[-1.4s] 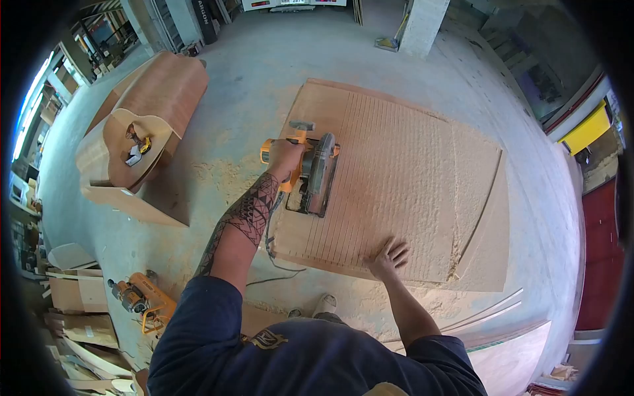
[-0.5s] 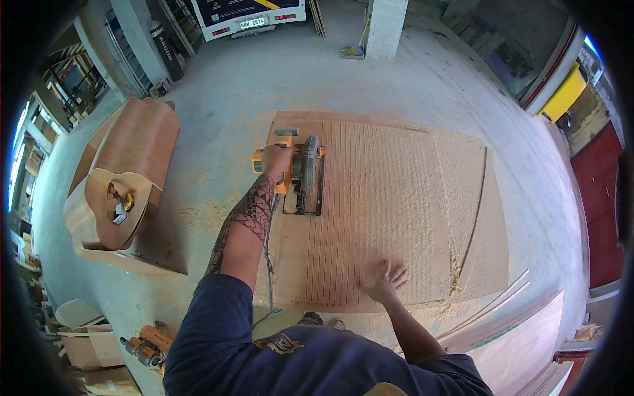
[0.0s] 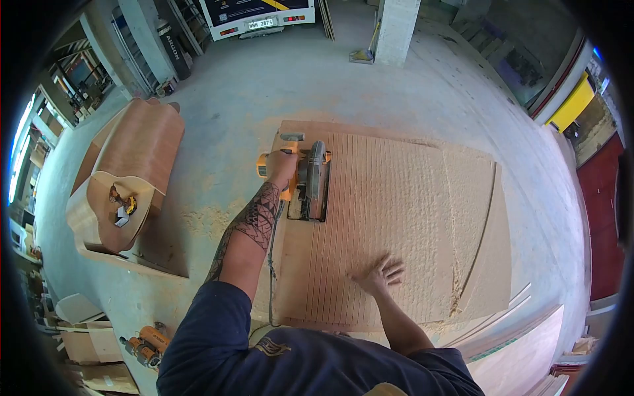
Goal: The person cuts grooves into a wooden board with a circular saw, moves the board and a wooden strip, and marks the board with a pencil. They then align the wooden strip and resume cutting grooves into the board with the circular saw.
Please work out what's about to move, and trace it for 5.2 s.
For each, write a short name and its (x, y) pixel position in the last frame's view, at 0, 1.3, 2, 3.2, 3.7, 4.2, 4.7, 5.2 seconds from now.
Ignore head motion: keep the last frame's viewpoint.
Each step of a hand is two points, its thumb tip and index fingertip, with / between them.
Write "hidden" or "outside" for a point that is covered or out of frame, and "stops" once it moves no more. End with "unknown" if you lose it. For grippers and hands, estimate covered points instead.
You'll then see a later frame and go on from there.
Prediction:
orange and grey circular saw: (303, 176) (311, 123) (288, 171) (275, 352) (274, 345) (276, 334) (277, 316) (281, 294)
left hand: (296, 154)/(293, 165) (304, 100)/(302, 106) (262, 168)/(264, 171) (265, 349)/(264, 352) (267, 341)/(265, 341) (267, 329)/(265, 333) (269, 306)/(266, 313) (271, 277)/(267, 287)

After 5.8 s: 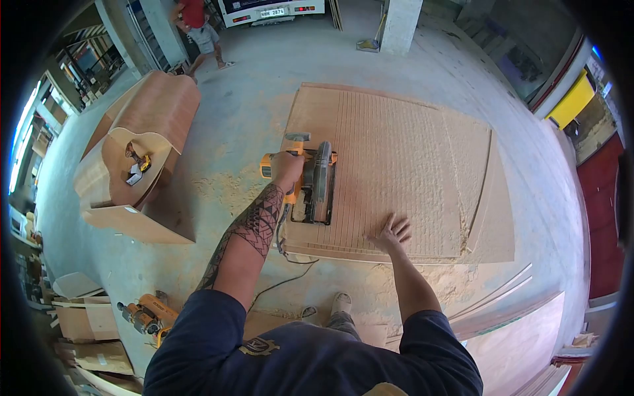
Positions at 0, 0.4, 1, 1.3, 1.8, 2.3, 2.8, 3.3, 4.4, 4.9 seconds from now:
orange and grey circular saw: (309, 178) (311, 162) (316, 138) (316, 128) (318, 118) (320, 108) (323, 94) (324, 86) (313, 96) (288, 187)
left hand: (301, 158)/(296, 169) (304, 142)/(300, 151) (308, 118)/(305, 127) (311, 108)/(307, 116) (313, 100)/(310, 108) (315, 91)/(312, 96) (317, 78)/(315, 82) (319, 68)/(317, 74) (292, 93)/(294, 94) (261, 192)/(261, 195)
right hand: (363, 237)/(397, 214) (363, 238)/(397, 215) (363, 240)/(397, 217) (363, 241)/(397, 218) (363, 198)/(398, 184) stops

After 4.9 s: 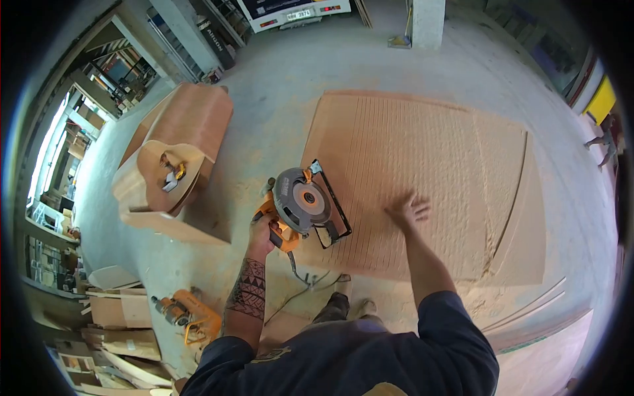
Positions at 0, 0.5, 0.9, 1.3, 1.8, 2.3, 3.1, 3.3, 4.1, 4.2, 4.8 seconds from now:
orange and grey circular saw: (299, 206) (298, 261) (296, 276) (298, 269) (300, 255) (307, 225) (317, 182) (320, 174) (327, 140) (329, 137) (334, 111)
left hand: (273, 211)/(274, 213) (276, 256)/(278, 257) (287, 268)/(284, 272) (288, 262)/(287, 267) (292, 243)/(289, 250) (299, 207)/(294, 217) (309, 161)/(307, 172) (312, 152)/(310, 162) (318, 119)/(317, 128) (318, 116)/(319, 125) (325, 92)/(324, 98)
right hand: (384, 209)/(420, 194) (379, 255)/(417, 234) unknown

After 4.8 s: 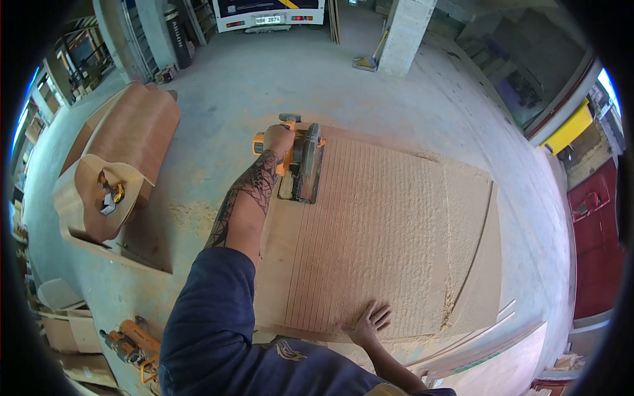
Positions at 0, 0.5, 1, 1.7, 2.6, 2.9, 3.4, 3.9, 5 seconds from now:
orange and grey circular saw: (297, 158) (302, 141) (304, 123) (293, 150) (258, 320) (259, 350) (254, 356) (254, 341) (259, 320)
left hand: (289, 133)/(287, 141) (295, 116)/(292, 122) (298, 99)/(296, 107) (270, 140)/(272, 142) (227, 320)/(230, 317) (240, 345)/(241, 345) (243, 350)/(241, 350) (244, 334)/(240, 332) (247, 306)/(243, 316)

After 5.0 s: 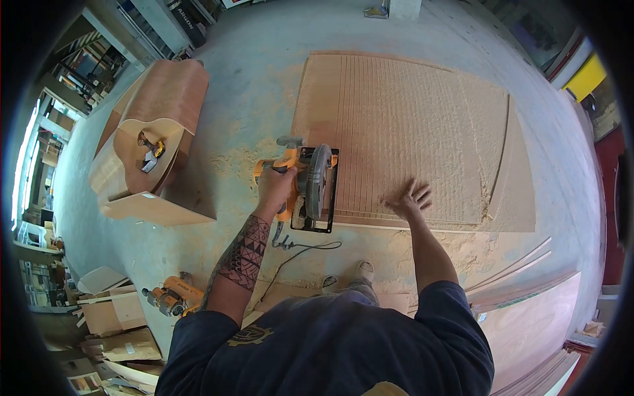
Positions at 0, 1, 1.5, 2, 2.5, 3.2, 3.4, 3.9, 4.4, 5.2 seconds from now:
orange and grey circular saw: (305, 184) (303, 180) (298, 179) (301, 177) (303, 183) (210, 331) (227, 349) outside outside (290, 393)
left hand: (294, 169)/(290, 181) (295, 165)/(291, 178) (296, 166)/(291, 176) (294, 169)/(292, 178) (270, 176)/(270, 177) (216, 312)/(220, 312) (233, 335)/(241, 336) (267, 390)/(269, 389) outside outside

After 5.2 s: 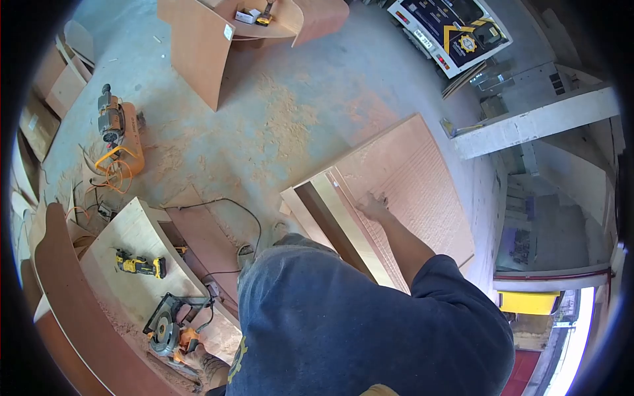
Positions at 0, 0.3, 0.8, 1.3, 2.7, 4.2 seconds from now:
orange and grey circular saw: (173, 329) (181, 328) (197, 317) hidden hidden hidden
left hand: (175, 345)/(174, 344) (182, 325)/(181, 324) (226, 265)/(226, 261) (236, 210)/(233, 212) (224, 130)/(223, 132) (236, 64)/(232, 56)
right hand: (352, 206)/(369, 191) (368, 205)/(385, 199) (366, 188)/(379, 176) (368, 186)/(380, 174) (337, 205)/(361, 205) (338, 200)/(359, 211)

